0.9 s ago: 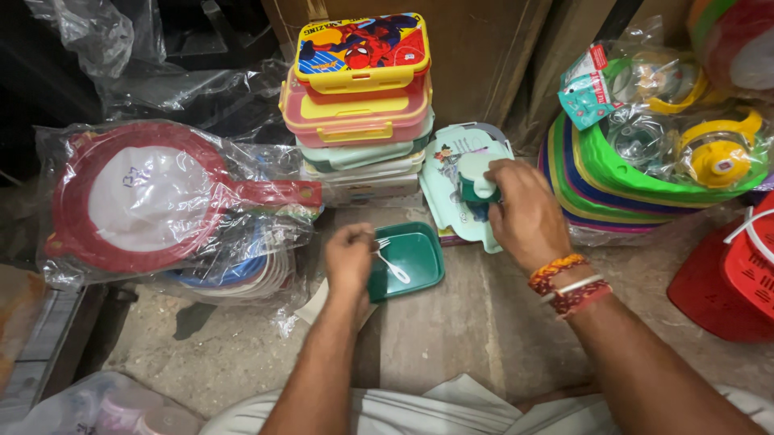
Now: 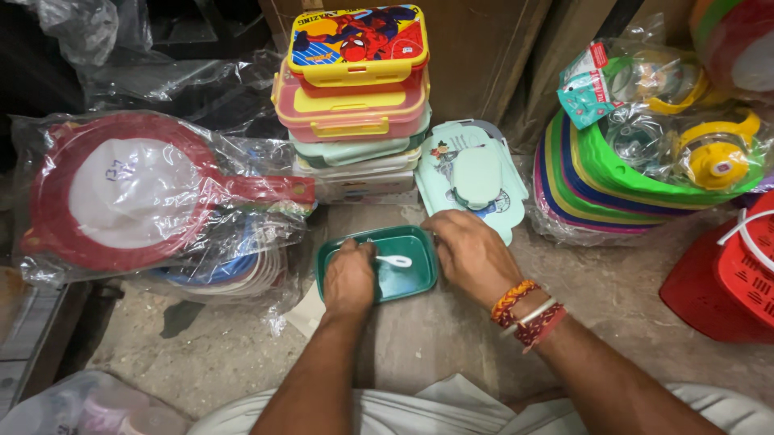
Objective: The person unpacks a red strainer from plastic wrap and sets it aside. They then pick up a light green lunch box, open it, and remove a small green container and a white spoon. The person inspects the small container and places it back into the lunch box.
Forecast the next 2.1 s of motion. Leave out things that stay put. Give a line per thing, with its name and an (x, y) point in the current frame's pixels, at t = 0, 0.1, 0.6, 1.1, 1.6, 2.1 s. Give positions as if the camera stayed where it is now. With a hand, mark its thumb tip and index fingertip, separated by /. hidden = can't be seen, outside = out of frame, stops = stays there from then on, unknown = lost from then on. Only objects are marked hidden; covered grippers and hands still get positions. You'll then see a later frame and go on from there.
white plastic spoon: (387, 259) (393, 251) (418, 215) (399, 216) (392, 223) (418, 226)
white plastic fork: (387, 247) (388, 248) (396, 250) (390, 289) (383, 286) hidden
left hand: (368, 257)/(372, 256) (370, 251)/(379, 240) (381, 224)/(381, 203) (400, 206)/(407, 214) (342, 193)/(380, 230) (411, 211)/(412, 212)
right hand: (441, 244)/(427, 226) (436, 246)/(426, 225) (442, 230)/(431, 224) (429, 234)/(422, 237) (425, 246)/(418, 255) (421, 233)/(422, 246)

